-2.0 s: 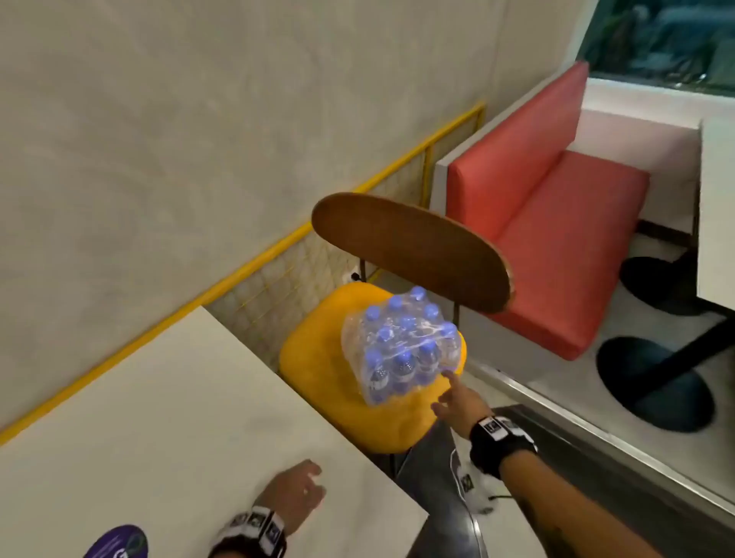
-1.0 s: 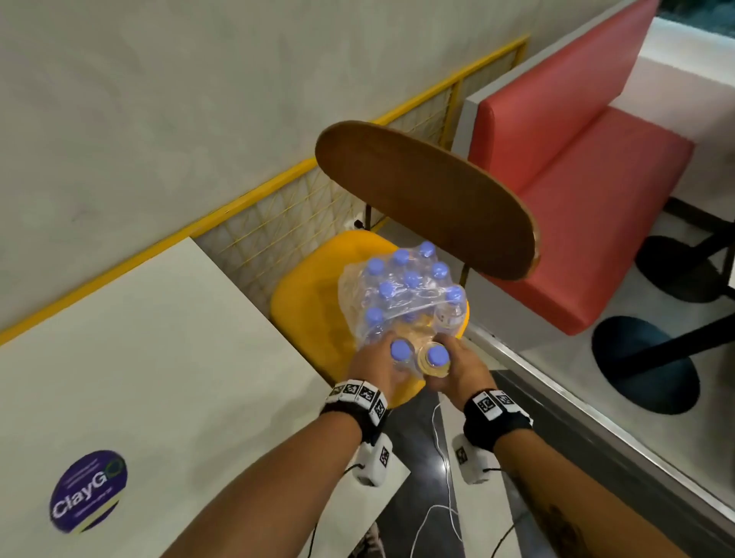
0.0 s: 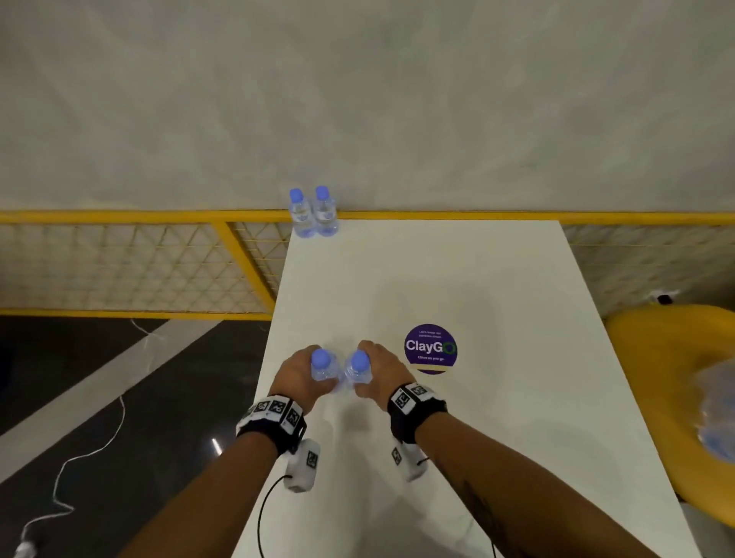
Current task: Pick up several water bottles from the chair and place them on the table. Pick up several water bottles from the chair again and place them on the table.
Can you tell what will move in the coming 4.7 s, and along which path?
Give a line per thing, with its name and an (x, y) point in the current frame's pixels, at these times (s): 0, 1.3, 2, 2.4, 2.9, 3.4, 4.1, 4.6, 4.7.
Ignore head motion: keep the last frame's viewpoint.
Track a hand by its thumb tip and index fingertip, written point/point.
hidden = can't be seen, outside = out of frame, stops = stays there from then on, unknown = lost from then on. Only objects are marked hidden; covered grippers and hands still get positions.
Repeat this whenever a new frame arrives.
small water bottle with blue cap: (0, 0) hidden outside outside (633, 450) (335, 417) (314, 388) (318, 391) (316, 384)
small water bottle with blue cap: outside outside outside outside (684, 488) (380, 410) (346, 392) (357, 394) (357, 394)
left hand: (340, 381)/(331, 371) (725, 529)/(703, 498) outside outside (604, 470)/(573, 440) (356, 429)/(331, 416) (332, 395)/(320, 389) (343, 416)/(308, 380) (367, 425)/(348, 412)
right hand: (356, 389)/(359, 362) outside outside outside (650, 510)/(656, 478) (374, 438)/(379, 407) (336, 412)/(352, 389) (362, 418)/(381, 383) (397, 417)/(409, 396)

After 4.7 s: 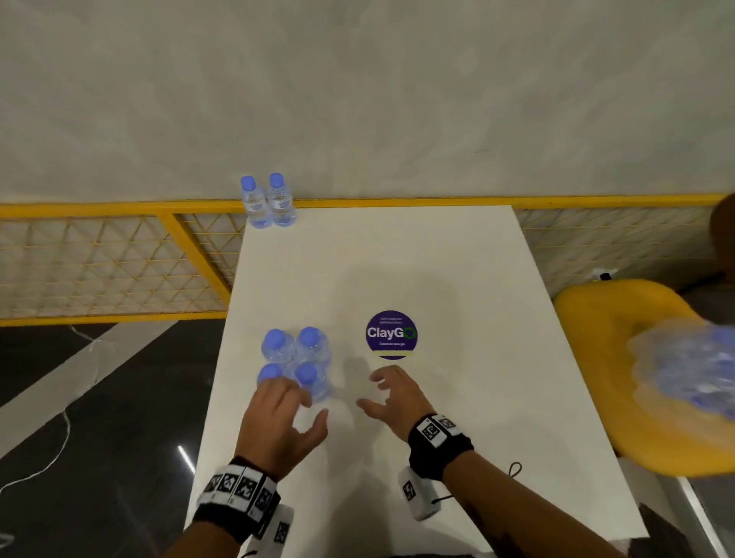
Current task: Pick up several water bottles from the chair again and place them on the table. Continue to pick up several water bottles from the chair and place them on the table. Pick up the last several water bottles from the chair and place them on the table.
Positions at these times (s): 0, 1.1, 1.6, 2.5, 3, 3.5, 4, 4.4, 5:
small water bottle with blue cap: hidden (685, 368) (677, 416) (378, 344) (347, 347) (349, 345) (332, 344) stops
small water bottle with blue cap: hidden outside outside (429, 389) (352, 381) (347, 380) (349, 385) stops
left hand: (326, 415)/(306, 404) (724, 404)/(699, 406) (714, 439)/(714, 405) (399, 363)/(396, 330) (348, 361)/(348, 336) (338, 354)/(346, 346) (420, 348)/(435, 337) (692, 462)/(672, 451) (698, 412)/(696, 380)
right hand: (358, 405)/(370, 382) (734, 402)/outside (723, 423)/outside (426, 413)/(427, 372) (348, 404)/(356, 370) (334, 401)/(342, 374) (454, 403)/(459, 395) outside outside

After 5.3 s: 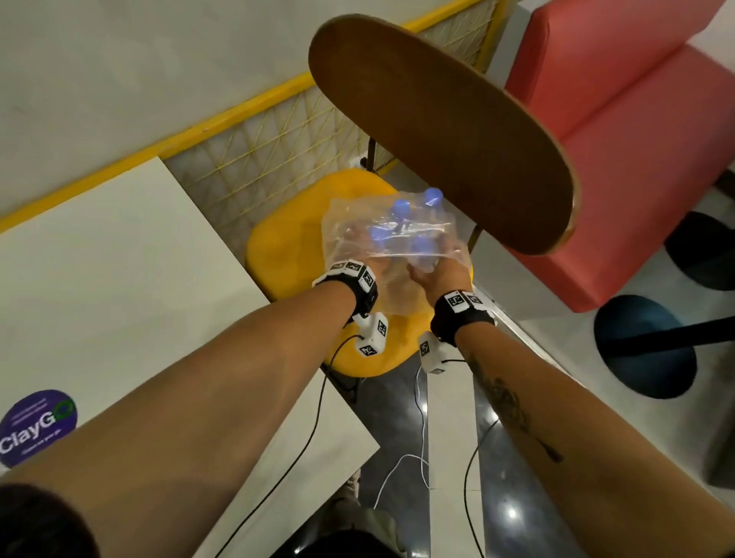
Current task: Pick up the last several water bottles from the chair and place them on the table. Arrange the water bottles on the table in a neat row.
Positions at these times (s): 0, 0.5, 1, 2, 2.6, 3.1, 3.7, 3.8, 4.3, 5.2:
small water bottle with blue cap: (376, 242) (357, 360) outside outside hidden hidden hidden hidden hidden hidden
small water bottle with blue cap: (424, 253) (410, 345) (103, 505) outside outside stops
small water bottle with blue cap: (400, 220) (400, 220) (400, 220) (400, 220) (400, 220) (400, 220) (400, 220) (399, 224) (389, 242) (261, 397)
small water bottle with blue cap: (431, 208) (431, 208) (431, 208) (431, 208) (431, 208) (431, 208) (431, 208) (433, 210) (427, 219) (338, 406)
left hand: (392, 276)/(374, 254) (376, 385)/(360, 350) outside outside outside (324, 373)/(332, 354) (376, 300)/(384, 257) (372, 295)/(391, 263) (405, 263)/(385, 271) (273, 427)/(265, 401)
right hand: (409, 267)/(431, 249) (389, 372)/(414, 345) outside/(91, 515) outside (48, 510)/(62, 461) (390, 303)/(402, 287) (416, 286)/(423, 278) (415, 265)/(419, 270) (406, 263)/(418, 269) (335, 412)/(346, 381)

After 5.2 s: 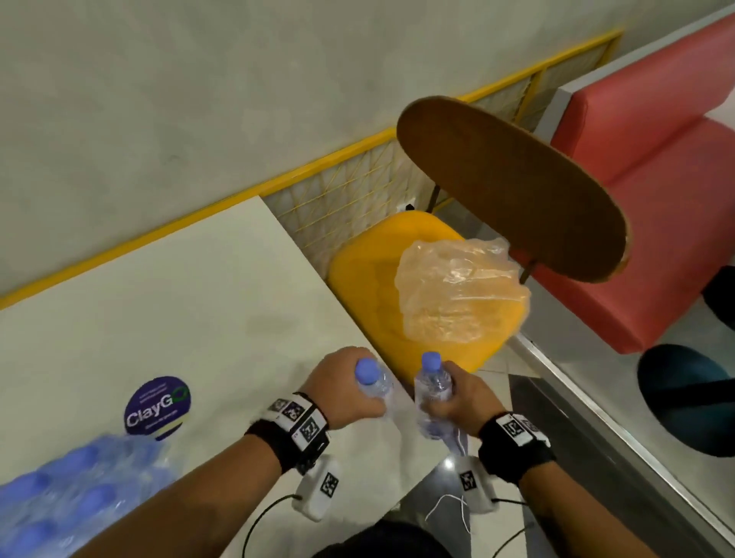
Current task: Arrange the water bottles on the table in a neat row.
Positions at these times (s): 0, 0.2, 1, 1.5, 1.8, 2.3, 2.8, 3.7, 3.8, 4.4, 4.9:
small water bottle with blue cap: (372, 380) (261, 400) (146, 438) (158, 424) (139, 430) stops
small water bottle with blue cap: (433, 395) (335, 431) (160, 478) (167, 464) (173, 460) stops
left hand: (384, 404)/(373, 384) (273, 426)/(265, 393) (140, 461)/(141, 433) (144, 445)/(151, 415) (116, 448)/(121, 404) outside outside outside outside outside outside
right hand: (424, 405)/(430, 380) (331, 456)/(334, 410) (152, 500)/(165, 471) (155, 490)/(167, 455) (146, 516)/(175, 428) outside outside outside outside outside outside

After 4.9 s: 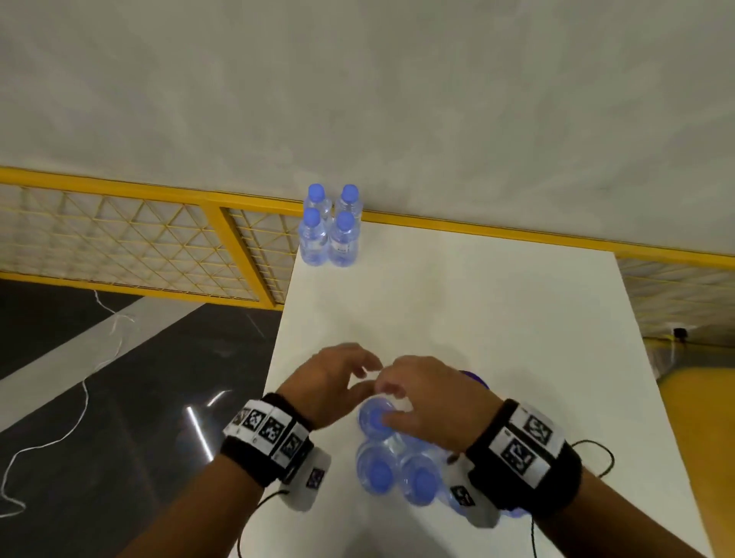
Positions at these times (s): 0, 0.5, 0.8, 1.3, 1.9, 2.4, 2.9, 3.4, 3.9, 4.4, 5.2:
small water bottle with blue cap: (378, 418) (382, 418) (382, 377) (394, 213) (375, 208) stops
small water bottle with blue cap: (377, 466) (370, 471) (377, 446) (391, 268) (371, 244) stops
small water bottle with blue cap: (418, 426) (418, 426) (418, 426) (418, 426) (418, 426) (418, 426) (418, 426) (425, 433) (427, 313) (412, 219) (404, 212)
small water bottle with blue cap: (420, 479) (420, 479) (420, 479) (420, 479) (420, 479) (420, 479) (420, 479) (406, 470) (422, 388) (410, 265) (395, 255)
left hand: (378, 383)/(378, 370) (372, 428)/(385, 408) (382, 382)/(381, 365) (398, 206)/(395, 194) (368, 204)/(374, 204) (373, 202)/(377, 189) (416, 357)/(430, 335) (418, 441)/(428, 425) (430, 303)/(429, 290) (408, 208)/(411, 201) (400, 210)/(404, 201)
right hand: (382, 413)/(378, 393) (397, 501)/(387, 491) (390, 446)/(386, 430) (396, 257)/(399, 250) (374, 233)/(376, 228) (374, 237)/(377, 218) (422, 403)/(421, 380) (434, 497)/(420, 482) (439, 392)/(442, 381) (420, 251)/(421, 245) (402, 230)/(406, 225)

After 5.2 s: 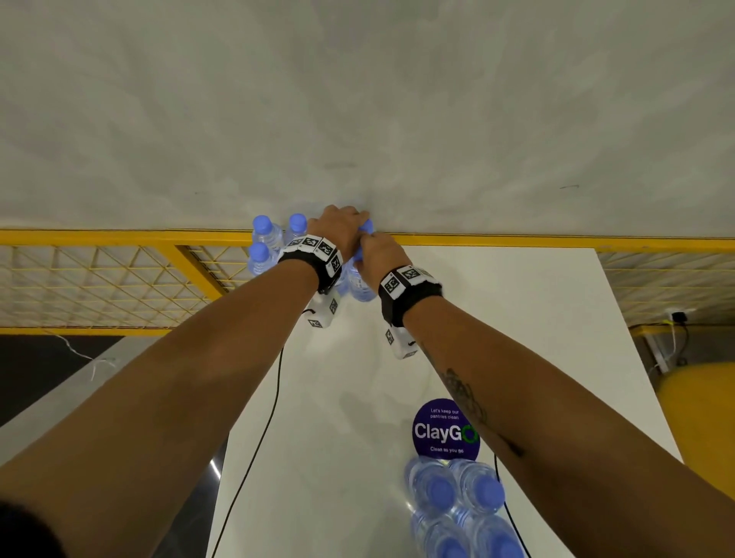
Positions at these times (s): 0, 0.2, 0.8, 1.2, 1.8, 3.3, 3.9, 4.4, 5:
small water bottle with blue cap: (431, 484) (431, 484) (431, 484) (442, 491) (432, 435) (397, 240) stops
small water bottle with blue cap: (442, 538) (442, 538) (442, 538) (434, 537) (420, 511) (391, 277) (392, 268) stops
small water bottle with blue cap: (479, 487) (479, 487) (479, 487) (479, 487) (479, 487) (479, 487) (479, 487) (481, 494) (472, 442)
small water bottle with blue cap: (496, 540) (496, 540) (496, 540) (496, 540) (496, 540) (496, 540) (496, 540) (484, 545) (476, 536)
left hand: (358, 234)/(362, 223) (355, 235)/(358, 212) (432, 439)/(439, 423) (430, 515)/(454, 491) (429, 438)/(433, 412) (391, 240)/(395, 239) (422, 319)/(425, 299) (495, 525)/(504, 489) (474, 431)/(482, 411)
right hand: (359, 257)/(364, 250) (358, 272)/(367, 252) (436, 475)/(441, 462) outside/(451, 554) (446, 538)/(441, 515) (395, 264)/(399, 257) (443, 340)/(447, 317) outside/(497, 536) outside/(500, 553)

